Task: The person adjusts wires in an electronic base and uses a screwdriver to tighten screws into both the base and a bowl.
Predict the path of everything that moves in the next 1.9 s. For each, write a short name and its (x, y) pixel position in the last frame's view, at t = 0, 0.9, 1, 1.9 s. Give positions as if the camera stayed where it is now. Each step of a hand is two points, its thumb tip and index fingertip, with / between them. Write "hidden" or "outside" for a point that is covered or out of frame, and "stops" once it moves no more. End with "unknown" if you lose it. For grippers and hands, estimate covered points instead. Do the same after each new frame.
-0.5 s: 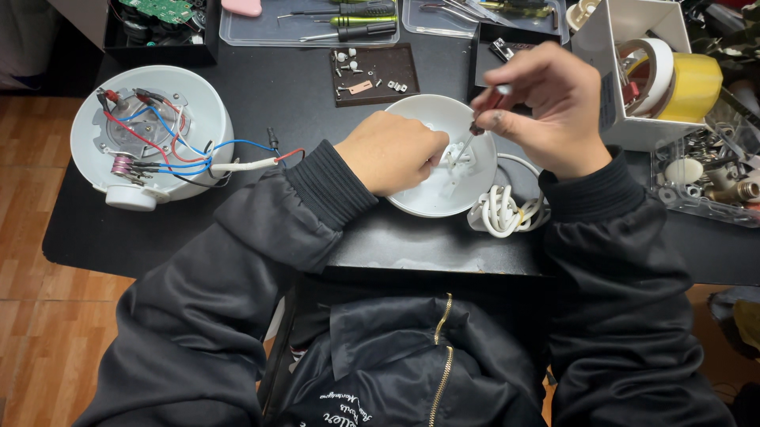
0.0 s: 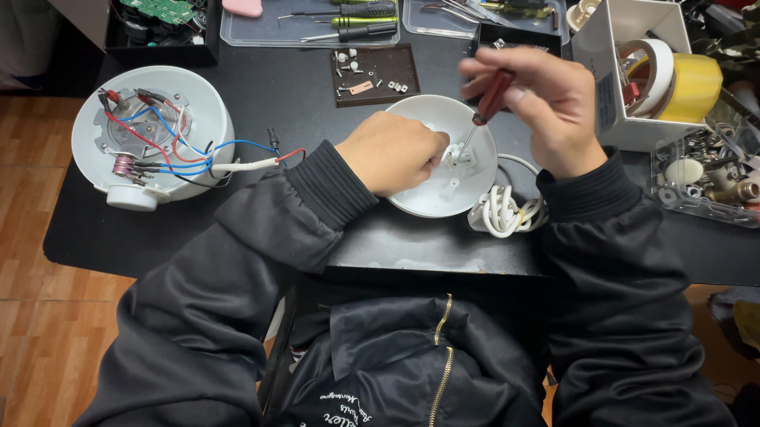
right hand: (507, 88)/(483, 55) (485, 118)/(512, 75) (481, 127)/(514, 75) (499, 121)/(492, 79)

